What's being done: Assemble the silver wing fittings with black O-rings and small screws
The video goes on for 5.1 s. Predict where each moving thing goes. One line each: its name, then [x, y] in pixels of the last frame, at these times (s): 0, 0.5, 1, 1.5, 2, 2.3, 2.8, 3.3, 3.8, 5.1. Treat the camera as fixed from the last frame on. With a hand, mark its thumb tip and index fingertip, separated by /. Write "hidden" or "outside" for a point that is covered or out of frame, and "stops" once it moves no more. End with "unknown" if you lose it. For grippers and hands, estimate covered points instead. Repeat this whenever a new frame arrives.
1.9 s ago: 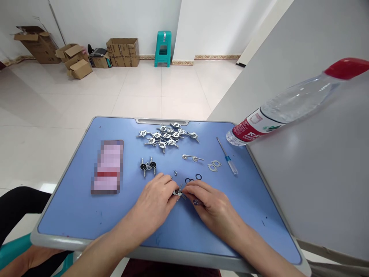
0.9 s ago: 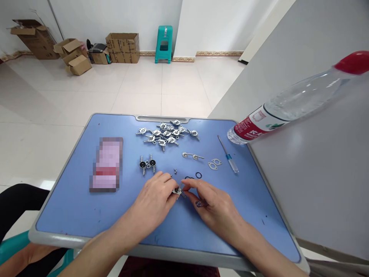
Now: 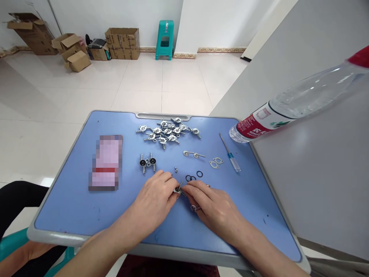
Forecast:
small purple-handled screwdriver: [194, 208] [196, 206] [193, 212] [193, 211] [207, 211] [200, 216] [211, 200] [204, 189] [200, 193] [194, 207]
small silver screw: hidden hidden hidden hidden [185, 200] [183, 197] [187, 192] [183, 190] [182, 188] hidden
right hand: [197, 193]/[182, 191] [197, 192]/[183, 191] [195, 196]/[182, 191] [195, 195]/[181, 194] [197, 199]/[189, 202] [197, 202]/[186, 203] [195, 192]/[187, 194] [188, 187]/[185, 193] [194, 187]/[184, 192] [194, 191]/[181, 190]

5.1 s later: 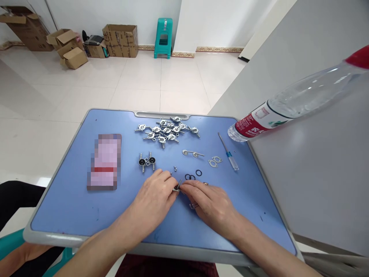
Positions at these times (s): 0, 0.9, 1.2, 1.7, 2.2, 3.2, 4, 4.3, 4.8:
small purple-handled screwdriver: [193, 205] [196, 205] [196, 206] [195, 206] [195, 206] [198, 200] [194, 195] [197, 188] [216, 172]
small silver screw: hidden [181, 191] [182, 191] [181, 193] [180, 193] [181, 189] [180, 187] [180, 187] [199, 171]
right hand: [193, 190]/[181, 189] [189, 194]/[183, 194] [191, 193]/[183, 195] [188, 195]/[183, 194] [190, 194]/[183, 195] [192, 189]/[183, 191] [188, 187]/[183, 193] [184, 185]/[183, 192] [207, 168]/[203, 184]

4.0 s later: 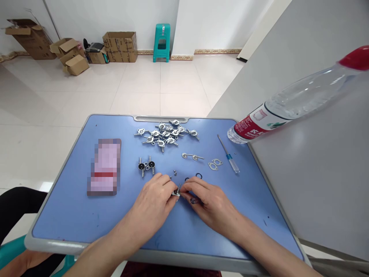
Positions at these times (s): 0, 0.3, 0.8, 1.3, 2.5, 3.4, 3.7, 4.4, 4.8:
small purple-handled screwdriver: [194, 200] [196, 192] [215, 176] [206, 189] [196, 192] [198, 197] [198, 197] [197, 196] [194, 197]
small silver screw: [179, 192] [179, 191] [198, 176] hidden [182, 192] stops
right hand: [188, 191]/[183, 198] [184, 189]/[183, 197] [206, 173]/[203, 189] [211, 183]/[203, 191] [189, 192]/[185, 192] [186, 191]/[181, 195] stops

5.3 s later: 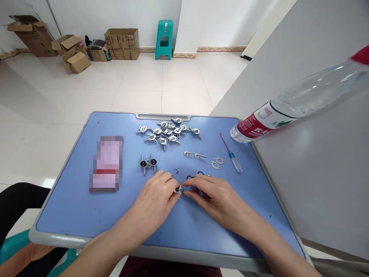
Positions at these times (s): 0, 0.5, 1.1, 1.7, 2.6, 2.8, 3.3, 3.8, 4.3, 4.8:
small purple-handled screwdriver: [199, 192] [204, 187] [200, 190] [200, 188] [201, 190] [202, 193] [241, 156] [195, 177] hidden hidden
left hand: [176, 192]/[177, 196] [177, 191]/[178, 194] [177, 190]/[177, 197] [177, 190]/[177, 197] [178, 190]/[177, 195] [178, 191]/[177, 197] [176, 190]/[177, 193] [175, 190]/[179, 191] [179, 198]/[175, 186] [165, 189]/[174, 184]
right hand: [188, 188]/[183, 189] [203, 187]/[191, 179] [200, 195]/[184, 186] [205, 192]/[189, 177] [198, 191]/[189, 181] [193, 194]/[189, 188] [230, 161]/[223, 169] [194, 170]/[181, 169] [185, 167]/[178, 171] [192, 170]/[179, 171]

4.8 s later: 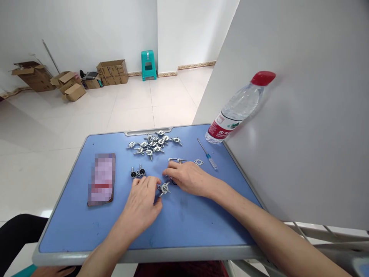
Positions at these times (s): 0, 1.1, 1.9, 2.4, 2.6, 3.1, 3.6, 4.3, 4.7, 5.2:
small purple-handled screwdriver: hidden [173, 179] [177, 184] [180, 187] [184, 171] [176, 178] [176, 177] [177, 185] [175, 187] [177, 185]
small silver screw: [166, 178] [166, 178] [166, 178] [166, 178] [166, 178] [171, 176] [171, 177] [167, 187] [166, 190] [167, 191]
left hand: [154, 195]/[161, 189] [160, 189]/[164, 189] [159, 191]/[163, 193] [159, 191]/[162, 194] stops
right hand: [175, 174]/[166, 177] [174, 175]/[171, 178] [174, 191]/[177, 195] [176, 187]/[176, 190] [181, 171]/[177, 175] [176, 175]/[174, 178] [173, 177]/[173, 177] [172, 184]/[167, 190] [170, 188]/[167, 194] [170, 188]/[168, 194]

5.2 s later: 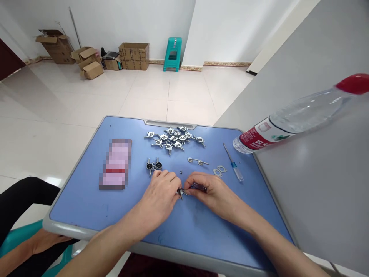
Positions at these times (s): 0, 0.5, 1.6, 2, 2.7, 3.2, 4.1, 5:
right hand: [189, 188]/[186, 194] [186, 188]/[184, 193] [199, 182]/[195, 190] [196, 184]/[192, 190] [200, 187]/[184, 179] [198, 188]/[182, 178] [198, 184]/[185, 174] [200, 184]/[186, 170]

